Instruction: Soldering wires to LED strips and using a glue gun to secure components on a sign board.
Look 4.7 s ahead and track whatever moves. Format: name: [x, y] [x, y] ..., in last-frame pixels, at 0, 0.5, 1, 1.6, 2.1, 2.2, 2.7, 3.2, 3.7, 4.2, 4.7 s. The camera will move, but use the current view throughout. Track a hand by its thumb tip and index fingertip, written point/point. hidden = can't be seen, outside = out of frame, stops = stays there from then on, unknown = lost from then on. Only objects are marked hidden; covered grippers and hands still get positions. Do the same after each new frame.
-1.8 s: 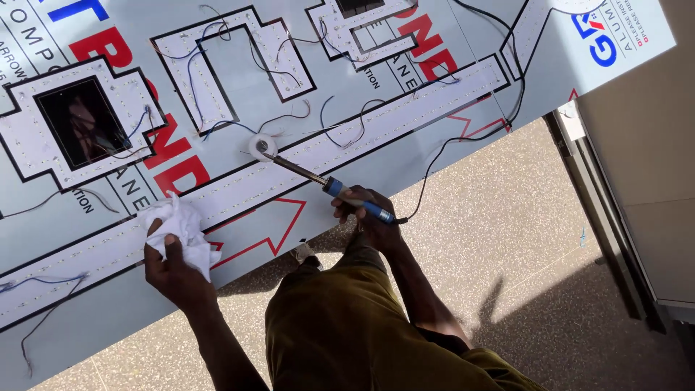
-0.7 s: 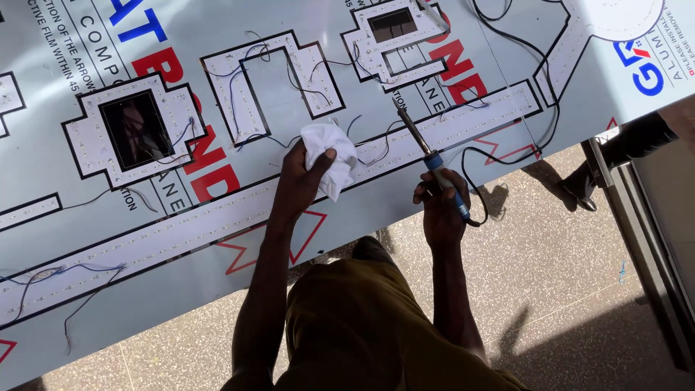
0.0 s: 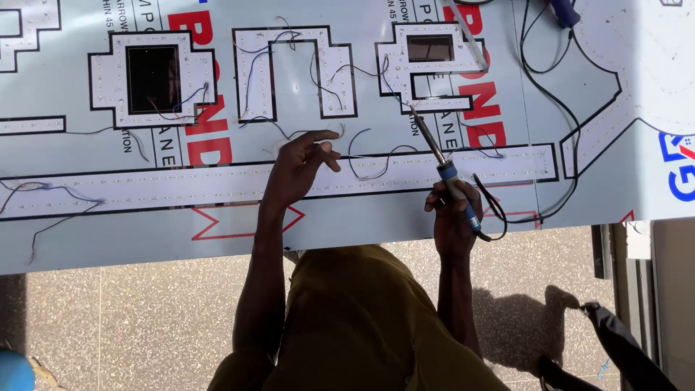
blue-handled soldering iron: [447, 171] [393, 159] [403, 162] [404, 165] [408, 180] [417, 188] [444, 205] [586, 170] [672, 151] [586, 111] [454, 127]
blue wire piece: [266, 121] [266, 121] [266, 121] [271, 126] [277, 122] [260, 107] [291, 102] [419, 103] [621, 64] [651, 69] [651, 69]
brown wire piece: [317, 130] [317, 130] [317, 130] [317, 130] [317, 130] [317, 130] [317, 130] [317, 130] [317, 130] [317, 130] [339, 82]
left hand: [326, 145]/[337, 135] [271, 166]/[270, 155] [253, 77]/[240, 68] [255, 124]/[263, 118] [256, 120]/[257, 117] [239, 102]/[243, 100] [270, 113]/[269, 104] [412, 120]/[414, 103] [634, 76]/[631, 59] [504, 134]/[509, 125] [334, 113]/[339, 96]
right hand: [466, 203]/[457, 183] [421, 183]/[408, 166] [424, 193]/[416, 173] [428, 192]/[418, 175] [428, 212]/[420, 193] [435, 220]/[428, 199] [456, 239]/[453, 217] [597, 211]/[595, 186] [674, 186]/[670, 164] [597, 152]/[593, 126] [467, 163]/[463, 140]

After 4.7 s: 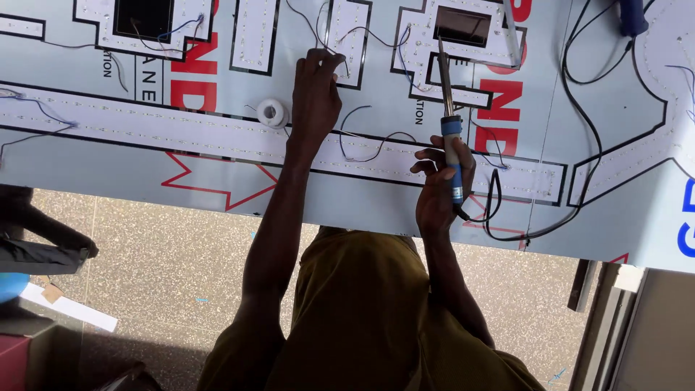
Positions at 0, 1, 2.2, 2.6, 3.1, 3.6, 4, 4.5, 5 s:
blue-handled soldering iron: [451, 126] [555, 183] [558, 170] [490, 157] [470, 166] [455, 187] [354, 203] [193, 150] [144, 122]
brown wire piece: [324, 46] [333, 50] outside outside hidden hidden hidden hidden hidden
short blue wire piece: [342, 128] [342, 128] [342, 128] [366, 110] [366, 128] [365, 151] [280, 209] [125, 164] hidden
black wire piece: [382, 143] [382, 143] [414, 138] [385, 139] [409, 137] [359, 157] [299, 225] [142, 176] [137, 138]
left hand: [330, 77]/[338, 59] [313, 62]/[323, 54] [418, 144]/[422, 137] [350, 116]/[361, 113] [395, 143]/[401, 130] [356, 159]/[363, 149] [272, 210]/[285, 203] [119, 170]/[140, 163] [127, 75]/[118, 68]
right hand: [453, 169]/[458, 143] [547, 224]/[554, 199] [545, 208]/[551, 181] [482, 197]/[489, 171] [464, 201]/[474, 176] [456, 229]/[464, 196] [369, 245]/[366, 212] [217, 186]/[213, 161] [159, 158]/[163, 135]

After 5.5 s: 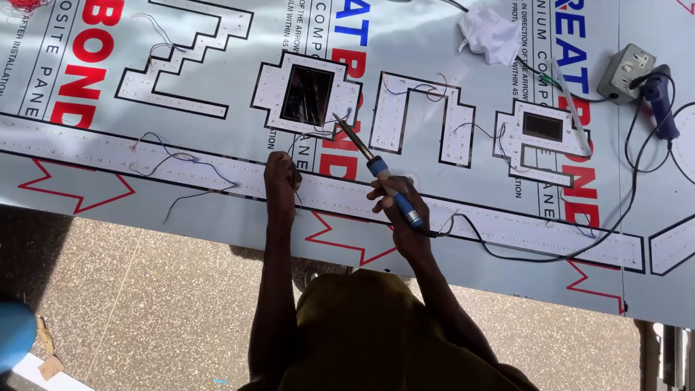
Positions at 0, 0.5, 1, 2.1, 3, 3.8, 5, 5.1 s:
blue-handled soldering iron: [377, 166] [335, 172] [353, 164] [342, 169] [396, 122] [400, 158] [591, 274] [591, 274]
black wire piece: [295, 165] [298, 200] [313, 193] [326, 188] [374, 74] [426, 30] stops
dark wire piece: [293, 147] [289, 178] [309, 189] [327, 184] [372, 46] [387, 27] stops
left hand: [284, 153]/[290, 158] [282, 188]/[295, 194] [308, 205]/[318, 201] [308, 188]/[321, 198] [354, 44]/[358, 42] [384, 170]/[381, 193] [543, 285]/[551, 267] [528, 280]/[538, 267]
right hand: [387, 196]/[379, 178] [357, 200]/[345, 182] [363, 201]/[353, 181] [336, 205]/[336, 194] [362, 147]/[374, 136] [374, 191]/[395, 171] [560, 306]/[578, 290] [559, 299]/[578, 287]

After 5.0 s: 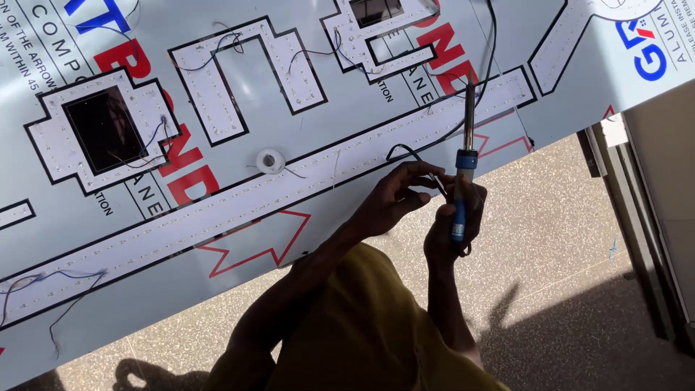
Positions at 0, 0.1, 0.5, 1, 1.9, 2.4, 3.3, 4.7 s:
blue-handled soldering iron: [467, 160] [469, 157] [434, 149] [464, 165] [501, 171] [407, 137] [332, 111] outside
solder spool: [269, 161] [269, 161] [269, 161] [269, 161] [269, 161] [320, 172] [310, 159] [539, 143]
left hand: [433, 194]/[438, 167] [421, 194]/[428, 172] [359, 187]/[366, 185] [343, 170]/[342, 172] [324, 180]/[309, 176] [338, 184]/[314, 150] [325, 168]/[313, 151] [585, 158]/[564, 134]
right hand: [452, 209]/[465, 179] [451, 200]/[466, 174] [419, 189]/[432, 165] [453, 204]/[460, 178] [500, 211]/[497, 181] [400, 184]/[398, 163] [330, 154]/[348, 140] [666, 146]/[686, 147]

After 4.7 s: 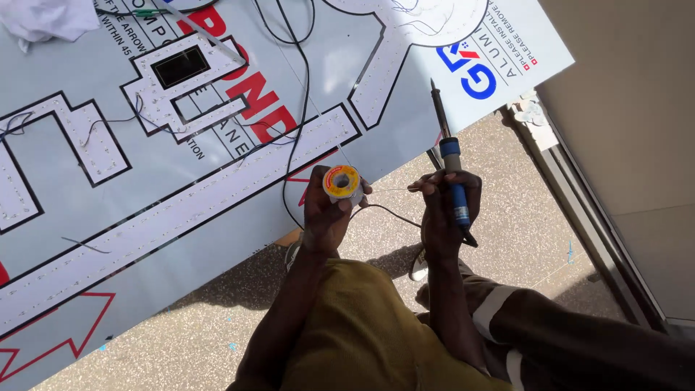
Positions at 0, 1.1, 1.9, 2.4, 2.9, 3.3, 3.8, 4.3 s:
blue-handled soldering iron: [450, 147] hidden outside [502, 10] outside outside outside outside
solder spool: [343, 184] [423, 34] [443, 102] [404, 101] stops
short strand of solder: hidden hidden hidden [506, 29] [467, 20] [407, 22] [369, 18] [348, 57]
left hand: [347, 203]/[337, 178] [457, 11]/[446, 8] [475, 85]/[479, 71] [509, 37]/[511, 18] [465, 26]/[466, 30] [411, 27]/[408, 29] [378, 20]/[373, 25] [356, 59]/[354, 65]

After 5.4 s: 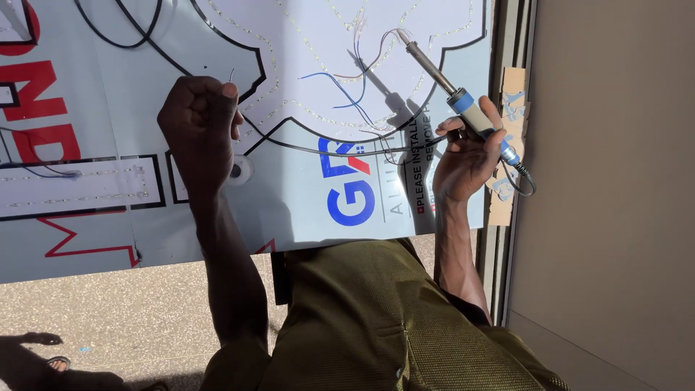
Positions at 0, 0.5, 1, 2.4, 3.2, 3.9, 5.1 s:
blue-handled soldering iron: [460, 101] [435, 113] [399, 46] [383, 92] [364, 63] [359, 63] [365, 65]
short strand of solder: [231, 76] [268, 99] [309, 54] [292, 39] [296, 45] stops
left hand: [233, 87]/[230, 95] [264, 105]/[256, 105] [302, 56]/[300, 71] [287, 44]/[283, 52] [293, 53]/[287, 65] stops
right hand: [503, 138]/[487, 99] [458, 135]/[453, 124] [422, 60]/[419, 47] [398, 107]/[400, 94] [383, 68]/[381, 64] [377, 71]/[377, 65] [386, 73]/[384, 66]

